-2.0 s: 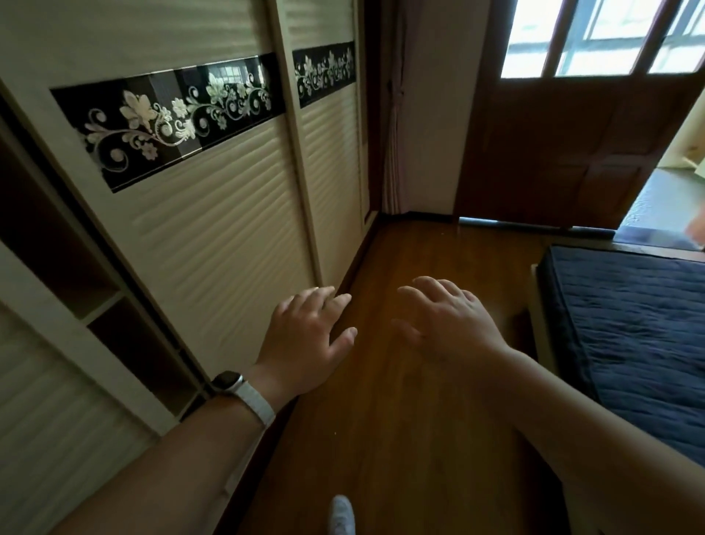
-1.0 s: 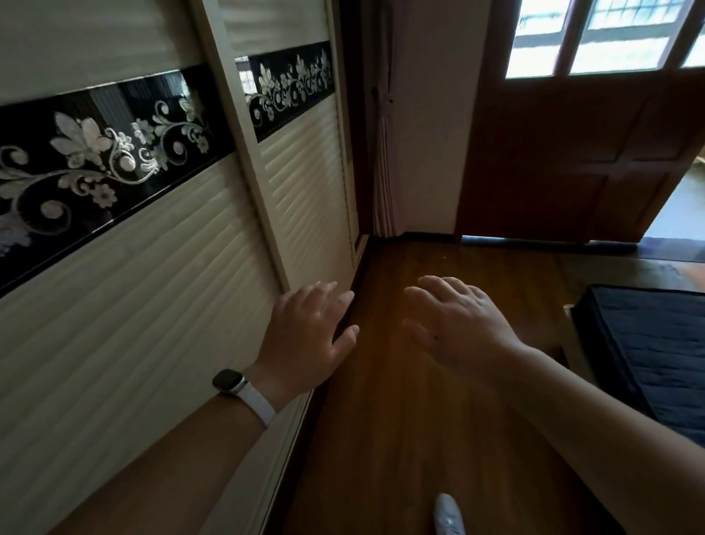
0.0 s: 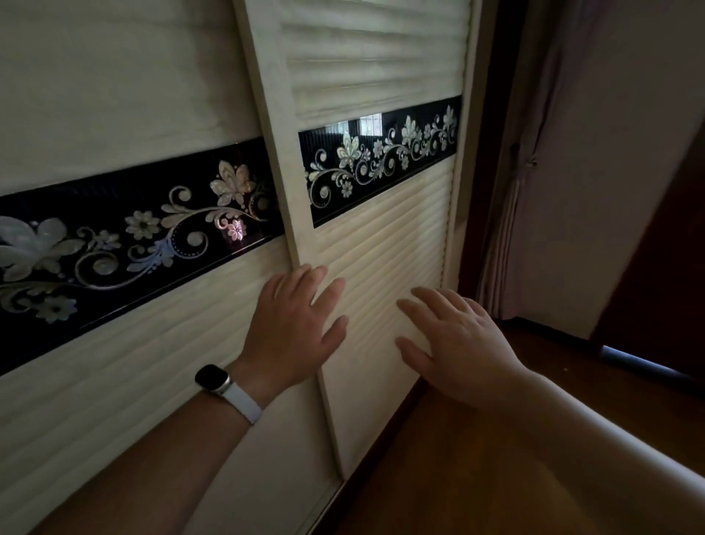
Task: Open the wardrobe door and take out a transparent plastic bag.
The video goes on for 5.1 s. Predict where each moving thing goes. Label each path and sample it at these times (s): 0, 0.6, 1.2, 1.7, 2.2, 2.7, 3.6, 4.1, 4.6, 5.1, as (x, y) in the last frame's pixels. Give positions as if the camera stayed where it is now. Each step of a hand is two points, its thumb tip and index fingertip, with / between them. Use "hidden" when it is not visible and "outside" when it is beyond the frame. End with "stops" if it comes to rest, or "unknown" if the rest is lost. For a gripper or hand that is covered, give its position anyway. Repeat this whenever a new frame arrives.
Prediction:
cream sliding wardrobe door with floral band: (386, 161) (386, 161) (385, 157) (401, 153) (425, 146) (437, 143) (454, 143) stops
left hand: (340, 315)/(333, 281) (285, 176)/(277, 140) (295, 156)/(266, 98) (330, 140)/(309, 97) (368, 135)/(356, 97) (394, 132)/(380, 93) (417, 124)/(414, 93) (406, 149)/(400, 127) (347, 226)/(333, 212) (331, 259)/(309, 257)
right hand: (397, 337)/(397, 295) (313, 232)/(316, 198) (287, 216)/(302, 177) (318, 203)/(330, 166) (357, 185)/(367, 152) (383, 176)/(392, 143) (405, 165)/(415, 135) (412, 164)/(417, 143) (375, 215)/(370, 207) (354, 245)/(351, 243)

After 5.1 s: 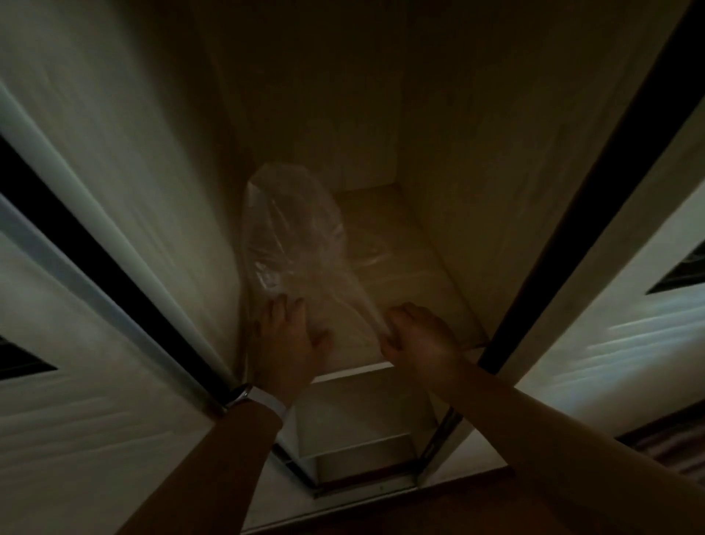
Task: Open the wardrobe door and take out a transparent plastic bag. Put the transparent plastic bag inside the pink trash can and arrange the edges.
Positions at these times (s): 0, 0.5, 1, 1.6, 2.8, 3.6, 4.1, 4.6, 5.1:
transparent plastic bag: (303, 237) (293, 258) (325, 262) (400, 343) hidden hidden hidden hidden hidden
left hand: (328, 339)/(300, 313) (337, 352)/(329, 337) (390, 377)/(385, 365) (453, 531)/outside unknown
right hand: (380, 339)/(387, 325) (387, 354)/(395, 360) (388, 404)/(392, 397) outside/(491, 504) unknown

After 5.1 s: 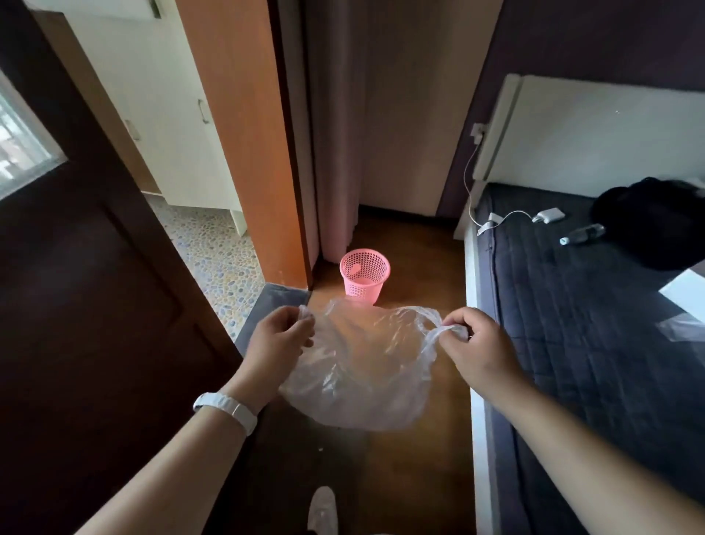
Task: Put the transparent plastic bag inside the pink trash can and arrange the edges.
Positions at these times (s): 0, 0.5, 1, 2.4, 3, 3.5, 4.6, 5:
transparent plastic bag: (366, 364) (400, 260) (461, 189) (390, 143) (379, 205) (369, 249) (367, 271) (371, 263)
left hand: (311, 317)/(314, 325) (362, 241)/(365, 238) (428, 170)/(431, 167) (371, 150)/(371, 147) (366, 219)/(367, 219) (360, 265)/(362, 263) (375, 272)/(363, 272) (381, 274)/(379, 278)
right hand: (440, 332)/(442, 332) (456, 257)/(456, 253) (503, 182)/(504, 178) (406, 134)/(404, 132) (386, 195)/(385, 193) (377, 239)/(376, 237) (368, 266)/(371, 266) (380, 248)/(380, 246)

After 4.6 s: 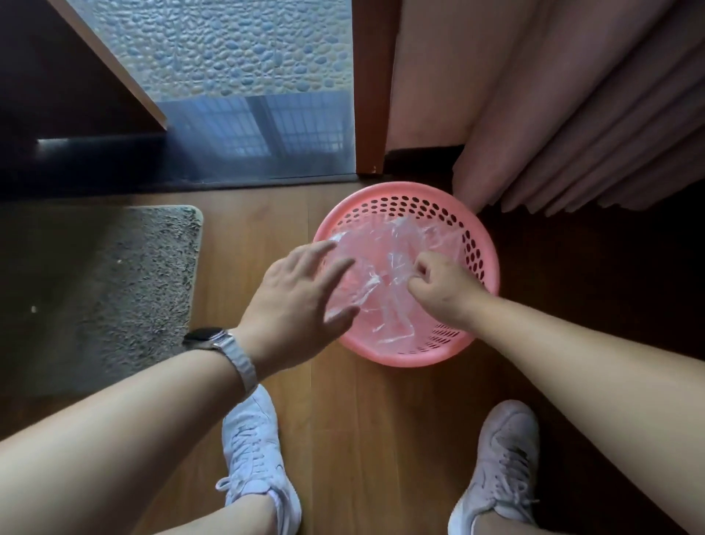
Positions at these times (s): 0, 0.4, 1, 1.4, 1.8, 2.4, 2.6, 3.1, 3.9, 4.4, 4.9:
transparent plastic bag: (388, 278) (414, 279) (397, 283) (409, 291) (409, 297) (389, 262) (384, 257) (391, 335) (398, 373) (396, 383) (392, 387)
pink perforated trash can: (404, 272) (404, 272) (404, 272) (404, 272) (404, 272) (387, 242) (384, 238) (391, 323) (398, 370) (392, 383) (390, 387)
left hand: (357, 306)/(349, 259) (374, 334)/(368, 329) (372, 354)/(369, 352) (348, 361)/(349, 360) (329, 366)/(359, 369) (325, 310)/(315, 299) (335, 286)/(311, 273) (319, 291)/(296, 276) (336, 283)/(324, 301) (365, 280)/(344, 295) (341, 289)/(333, 294)
right hand: (411, 275)/(420, 284) (514, 295)/(521, 293) (467, 348)/(446, 307) (496, 337)/(493, 340) (487, 362)/(482, 358) (451, 281)/(479, 251) (454, 272)/(478, 243) (472, 345)/(471, 293) (441, 277)/(440, 276) (443, 275)/(446, 288) (429, 277)/(453, 301)

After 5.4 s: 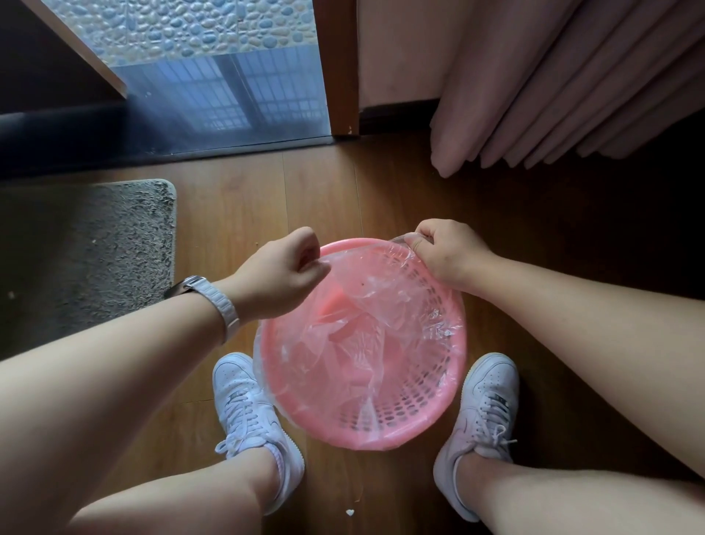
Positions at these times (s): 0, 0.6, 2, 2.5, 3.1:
transparent plastic bag: (361, 342) (340, 336) (345, 360) (350, 335) (395, 252)
pink perforated trash can: (361, 342) (340, 337) (346, 361) (350, 336) (397, 246)
left hand: (326, 260)/(311, 263) (299, 251)/(287, 257) (272, 291)/(275, 299) (285, 250)/(275, 266) (320, 212)/(315, 215)
right hand: (409, 231)/(425, 252) (404, 244)/(421, 251) (374, 277)/(377, 259) (405, 271)/(410, 272) (469, 226)/(460, 219)

